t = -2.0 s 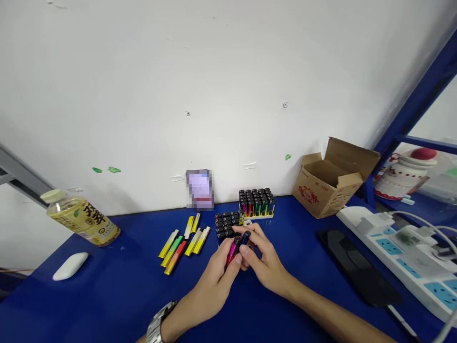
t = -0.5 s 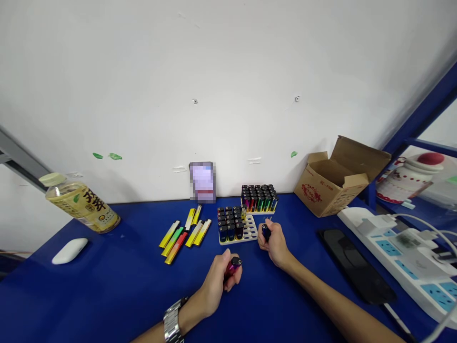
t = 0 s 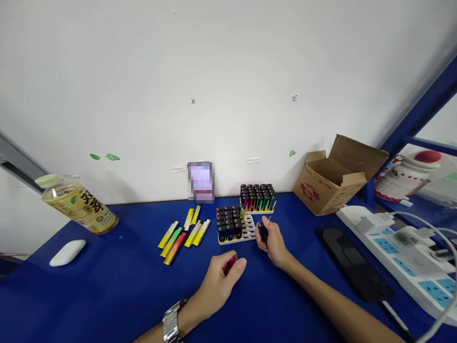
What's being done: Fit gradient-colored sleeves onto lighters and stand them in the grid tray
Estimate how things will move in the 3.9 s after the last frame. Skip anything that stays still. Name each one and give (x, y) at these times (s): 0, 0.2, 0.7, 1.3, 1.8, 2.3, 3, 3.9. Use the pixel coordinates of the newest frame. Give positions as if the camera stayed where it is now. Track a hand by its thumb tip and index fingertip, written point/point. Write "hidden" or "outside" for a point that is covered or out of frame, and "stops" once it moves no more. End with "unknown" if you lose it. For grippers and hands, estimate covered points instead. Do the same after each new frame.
magenta gradient lighter: (230, 265) (231, 265) (232, 265) (234, 262) (235, 261) (238, 252) (248, 222) (245, 219)
blue gradient lighter: (263, 232) (263, 232) (263, 230) (248, 218) (243, 213) (243, 213) (243, 213) hidden
left hand: (244, 257)/(232, 274) (245, 258)/(228, 275) (243, 260)/(229, 276) (247, 257)/(233, 273) (248, 256)/(237, 270) (243, 255)/(244, 260) (241, 255)/(243, 256) (233, 250)/(236, 254)
right hand: (261, 215)/(259, 241) (261, 215)/(258, 241) (265, 215)/(257, 236) (253, 217)/(246, 214) (249, 217)/(244, 212) (241, 254)/(244, 253) (252, 223)/(248, 220) (256, 217)/(258, 224)

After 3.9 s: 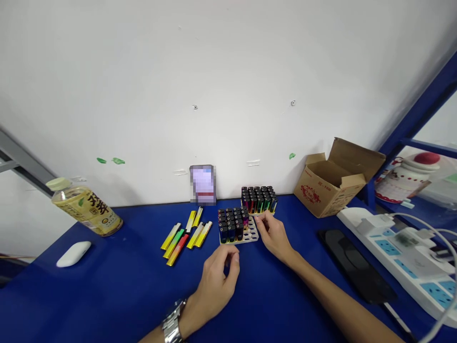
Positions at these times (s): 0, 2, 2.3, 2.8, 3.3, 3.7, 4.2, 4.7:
gold gradient lighter: (204, 234) (263, 228) (269, 233) (267, 234) (271, 233) (269, 236) (257, 231) (251, 226)
gold gradient lighter: (195, 236) (224, 249) (223, 259) (224, 261) (224, 260) (225, 259) (227, 261) (228, 261)
left hand: (234, 251)/(238, 255) (231, 247)/(230, 264) (236, 251)/(220, 271) (235, 255)/(222, 272) stops
right hand: (257, 218)/(259, 226) (269, 217)/(255, 217) (255, 226)/(266, 244) (257, 233)/(268, 243) (260, 232)/(269, 242) (267, 222)/(262, 236) (253, 226)/(253, 229) (249, 224)/(246, 228)

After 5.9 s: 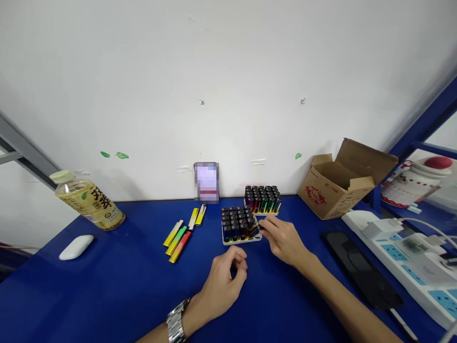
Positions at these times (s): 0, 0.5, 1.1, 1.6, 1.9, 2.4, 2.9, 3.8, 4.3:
green gradient lighter: (176, 240) (176, 240) (184, 229) (192, 240) (209, 249) (244, 244) (270, 229) (269, 234) (261, 222)
red gradient lighter: (181, 246) (181, 246) (187, 236) (198, 246) (205, 251) (236, 259) (234, 261) (230, 264) (230, 262)
white grid tray of lighters: (240, 226) (240, 226) (240, 226) (230, 227) stops
left hand: (243, 263)/(247, 261) (243, 262)/(248, 261) (188, 232)/(181, 234) (189, 249)/(190, 251) (206, 254)/(208, 259) (242, 256)/(246, 240) unknown
right hand: (263, 228)/(258, 230) (260, 228)/(256, 229) (256, 237)/(252, 226) (246, 238)/(243, 227) (245, 237)/(244, 228) (243, 248)/(229, 248) (274, 213)/(263, 231) (265, 216)/(267, 242) (261, 219)/(254, 221)

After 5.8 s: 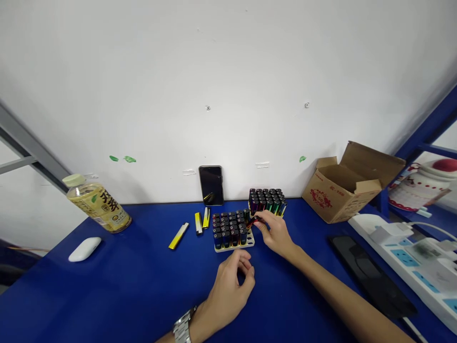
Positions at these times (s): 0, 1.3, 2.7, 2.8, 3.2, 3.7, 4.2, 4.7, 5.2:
gold gradient lighter: (179, 236) (179, 236) (232, 249) (235, 247) (240, 257) (248, 263) (251, 261) (248, 270) (247, 268)
gold gradient lighter: (199, 223) (199, 223) (248, 248) (251, 246) (270, 231) (277, 231) (277, 231) (274, 229) (271, 229)
left hand: (251, 268)/(252, 262) (195, 192)/(192, 194) (248, 250)/(241, 253) (255, 253)/(249, 250) (251, 253)/(253, 252) (256, 259)/(251, 282) (246, 253)/(256, 275) (258, 269)/(245, 279) (252, 269)/(243, 277)
right hand: (258, 219)/(252, 217) (256, 226)/(262, 241) (248, 255)/(244, 238) (251, 251)/(244, 243) (260, 236)/(262, 239) (274, 217)/(277, 242) (273, 218)/(276, 242) (277, 212)/(269, 236) (276, 213)/(265, 232)

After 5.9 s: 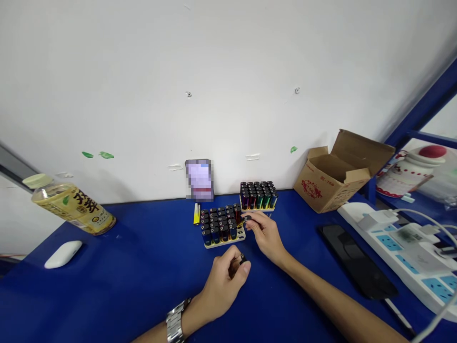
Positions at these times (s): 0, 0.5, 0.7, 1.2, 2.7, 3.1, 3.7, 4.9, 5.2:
gold gradient lighter: (238, 262) (236, 256) (240, 250) (246, 225) (240, 224) (240, 224) (240, 224) hidden hidden
gold gradient lighter: (197, 213) (197, 213) (197, 213) (197, 213) (189, 203) (187, 211) (191, 200) hidden hidden
left hand: (250, 259)/(237, 271) (246, 256)/(236, 267) (245, 256)/(241, 263) (249, 258)/(249, 255) (195, 202)/(193, 209) (194, 206)/(185, 220) (205, 208)/(196, 209) (246, 272)/(241, 283) (205, 248)/(190, 229)
right hand: (249, 219)/(241, 218) (246, 227)/(250, 242) (239, 249)/(248, 255) (259, 219)/(252, 218) (250, 228)/(247, 235) (249, 229)/(247, 236) (252, 230)/(254, 235) (246, 229)/(248, 217) (259, 202)/(269, 182)

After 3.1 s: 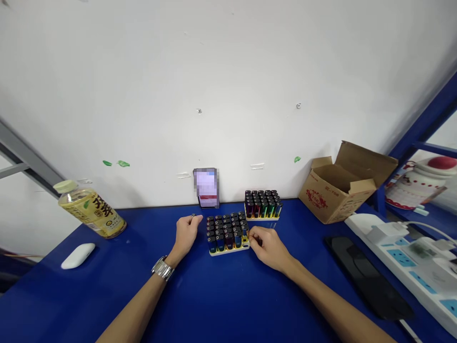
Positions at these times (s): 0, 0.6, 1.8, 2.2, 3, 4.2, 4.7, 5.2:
gold gradient lighter: (193, 217) (198, 207) hidden hidden hidden hidden hidden hidden
white grid tray of lighters: (228, 234) (228, 234) (228, 234) (228, 234) (259, 205) stops
grid tray of multicolored lighters: (263, 205) (263, 205) (263, 205) (263, 204) (277, 255) (230, 234) stops
left hand: (200, 213)/(191, 226) (211, 215)/(202, 216) (250, 281)/(245, 293) (210, 255)/(195, 235) (261, 215)/(249, 194) (199, 235)/(197, 231) (197, 229)/(192, 227) (198, 221)/(197, 231)
right hand: (253, 237)/(251, 244) (256, 238)/(258, 244) (251, 237)/(252, 225) (263, 210)/(273, 190) (276, 271)/(284, 240) (229, 247)/(237, 218) stops

